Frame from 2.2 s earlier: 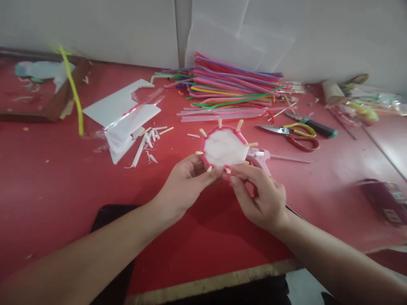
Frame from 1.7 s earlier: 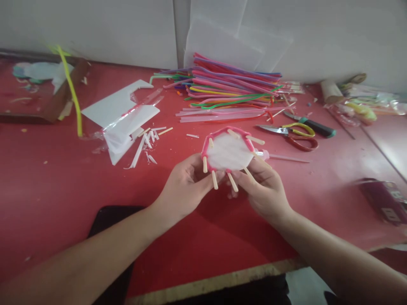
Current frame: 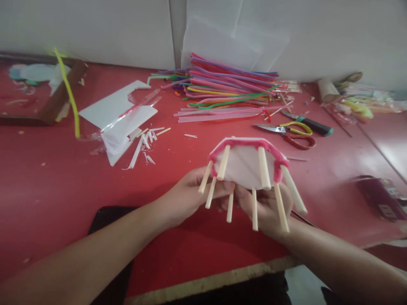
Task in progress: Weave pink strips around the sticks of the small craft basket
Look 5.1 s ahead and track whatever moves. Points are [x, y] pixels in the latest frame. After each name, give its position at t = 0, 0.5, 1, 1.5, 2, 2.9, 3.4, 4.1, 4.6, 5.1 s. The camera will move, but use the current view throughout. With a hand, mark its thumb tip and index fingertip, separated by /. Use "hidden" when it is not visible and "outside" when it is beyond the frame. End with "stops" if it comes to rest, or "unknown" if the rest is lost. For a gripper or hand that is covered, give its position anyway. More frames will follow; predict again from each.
small craft basket with wooden sticks: [247, 165] [240, 159] [235, 157] [231, 153] [230, 153] [227, 149] [232, 152] [223, 153] [196, 139] [193, 139]
pink hot glue gun: [264, 161] [264, 161] [264, 161] [264, 161] [264, 161] [264, 161] [264, 161] [264, 161] [255, 158] [312, 165]
left hand: [243, 190]/[232, 196] [239, 182]/[244, 202] [232, 177]/[231, 207] [235, 179]/[231, 170] [228, 175]/[226, 164] [223, 166]/[226, 166] [227, 169]/[229, 173] [224, 170]/[208, 136] [203, 155]/[180, 131] [200, 152]/[178, 134]
right hand: [232, 187]/[238, 196] [230, 185]/[239, 189] [229, 181]/[239, 186] [233, 174]/[236, 182] [232, 171]/[234, 177] [233, 174]/[227, 168] [231, 182]/[226, 169] [228, 179]/[220, 170] [257, 170]/[260, 163] [315, 173]/[315, 167]

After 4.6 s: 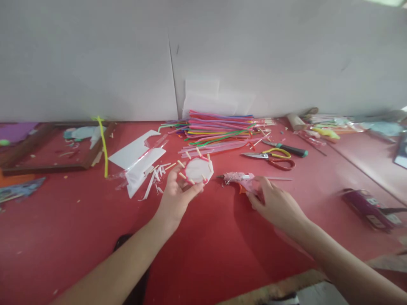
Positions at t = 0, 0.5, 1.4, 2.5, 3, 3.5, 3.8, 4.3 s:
small craft basket with wooden sticks: [198, 170] [196, 171] [200, 177] [195, 171] [209, 180] [217, 186] [215, 185] [213, 184]
pink hot glue gun: [247, 181] [298, 184] hidden [296, 180] stops
bright pink pipe cleaner: hidden hidden hidden [257, 191] [248, 201] [255, 217] [256, 220] [258, 221]
left hand: [204, 182]/[186, 165] [201, 181]/[184, 167] [203, 185]/[187, 172] [200, 180]/[181, 165] [210, 190]/[196, 170] [216, 195]/[204, 169] [214, 198]/[204, 169] [212, 198]/[202, 169]
right hand: [251, 192]/[253, 185] [302, 191]/[301, 186] [200, 134]/[200, 128] [244, 145]/[245, 153] [236, 176]/[236, 183] [237, 179]/[238, 184] [236, 182]/[233, 185] [239, 182]/[236, 181]

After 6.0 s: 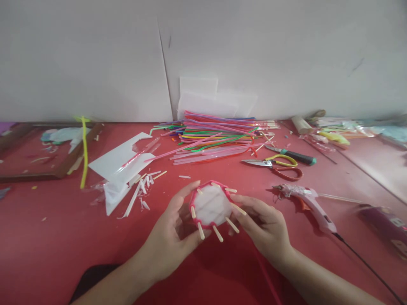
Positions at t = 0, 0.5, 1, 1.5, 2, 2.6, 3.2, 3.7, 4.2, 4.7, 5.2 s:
small craft basket with wooden sticks: [211, 205] [205, 216] [199, 211] [209, 217] [210, 210] [209, 217] [202, 212] [200, 211] [208, 206] [211, 209] [198, 192]
bright pink pipe cleaner: [259, 259] [255, 257] [256, 250] [252, 253] [252, 252] [255, 256] [255, 260] [253, 265] [262, 259] [257, 254] [243, 229]
left hand: [210, 227]/[199, 185] [216, 242]/[197, 183] [210, 232]/[194, 189] [214, 242]/[198, 184] [209, 232]/[189, 182] [215, 246]/[202, 190] [212, 236]/[198, 192] [212, 236]/[192, 188] [209, 235]/[196, 186] [214, 235]/[197, 190] [201, 206]/[180, 176]
right hand: [235, 211]/[228, 199] [229, 219]/[223, 206] [236, 206]/[228, 206] [227, 213]/[230, 231] [225, 213]/[229, 231] [224, 219]/[229, 236] [230, 212]/[225, 223] [223, 226]/[213, 229] [226, 209]/[223, 220] [230, 208]/[230, 222] [241, 198]/[238, 196]

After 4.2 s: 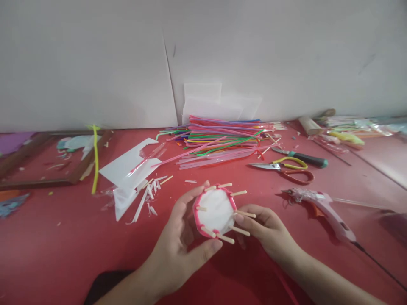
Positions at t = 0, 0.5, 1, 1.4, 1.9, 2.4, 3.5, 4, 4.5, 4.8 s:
small craft basket with wooden sticks: [215, 212] [218, 215] [204, 197] [211, 203] [216, 207] [215, 205] [218, 204] [215, 202] [216, 200] [216, 203]
bright pink pipe cleaner: [275, 269] [268, 264] [252, 236] [252, 233] [219, 225] [218, 223] [223, 225] [222, 222] [224, 220] hidden
left hand: [217, 242]/[202, 191] [223, 243]/[204, 195] [208, 212]/[186, 180] [214, 218]/[195, 185] [210, 217]/[202, 189] [210, 217]/[200, 187] [218, 219]/[203, 187] [216, 216]/[201, 185] [218, 219]/[199, 181] [223, 226]/[201, 184]
right hand: [234, 215]/[231, 226] [238, 214]/[238, 228] [249, 203]/[246, 201] [238, 226]/[231, 225] [234, 236]/[220, 228] [238, 232]/[222, 225] [239, 226]/[221, 224] [236, 227]/[219, 220] [242, 225]/[224, 217] [242, 228]/[224, 220]

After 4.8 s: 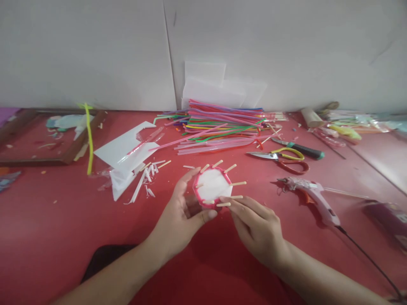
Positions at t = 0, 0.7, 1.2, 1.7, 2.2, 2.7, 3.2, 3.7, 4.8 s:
small craft basket with wooden sticks: [212, 187] [215, 193] [220, 191] [215, 194] [217, 193] [216, 192] [221, 190] [221, 197] [220, 195]
left hand: [219, 207]/[198, 169] [222, 216]/[201, 176] [218, 208]/[205, 175] [224, 220]/[202, 173] [221, 216]/[206, 173] [225, 214]/[220, 192] [227, 218]/[221, 200] [234, 236]/[233, 220] [227, 218]/[230, 217]
right hand: [236, 210]/[220, 203] [227, 217]/[219, 212] [230, 213]/[223, 213] [227, 217]/[221, 212] [229, 215]/[223, 214] [228, 215]/[222, 214] [231, 213]/[226, 212] [234, 219]/[229, 222] [233, 216]/[227, 219]

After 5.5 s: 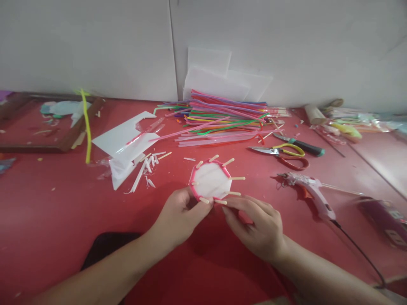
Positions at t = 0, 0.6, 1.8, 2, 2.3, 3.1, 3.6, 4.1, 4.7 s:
bright pink pipe cleaner: [264, 261] [259, 258] [252, 257] [257, 247] [248, 224] [251, 236] [252, 240] stops
left hand: [213, 199]/[213, 209] [206, 195]/[205, 203] [208, 196]/[202, 203] [214, 198]/[213, 204] [218, 195]/[221, 198] [218, 200]/[219, 209] [217, 201]/[214, 217] [214, 206]/[214, 212] [221, 205]/[228, 202]
right hand: [228, 206]/[222, 205] [222, 211]/[217, 208] [224, 225]/[225, 232] [235, 212]/[233, 218] [232, 202]/[229, 209] [224, 201]/[228, 212] [223, 199]/[242, 224] [222, 199]/[228, 206] [226, 201]/[245, 212]

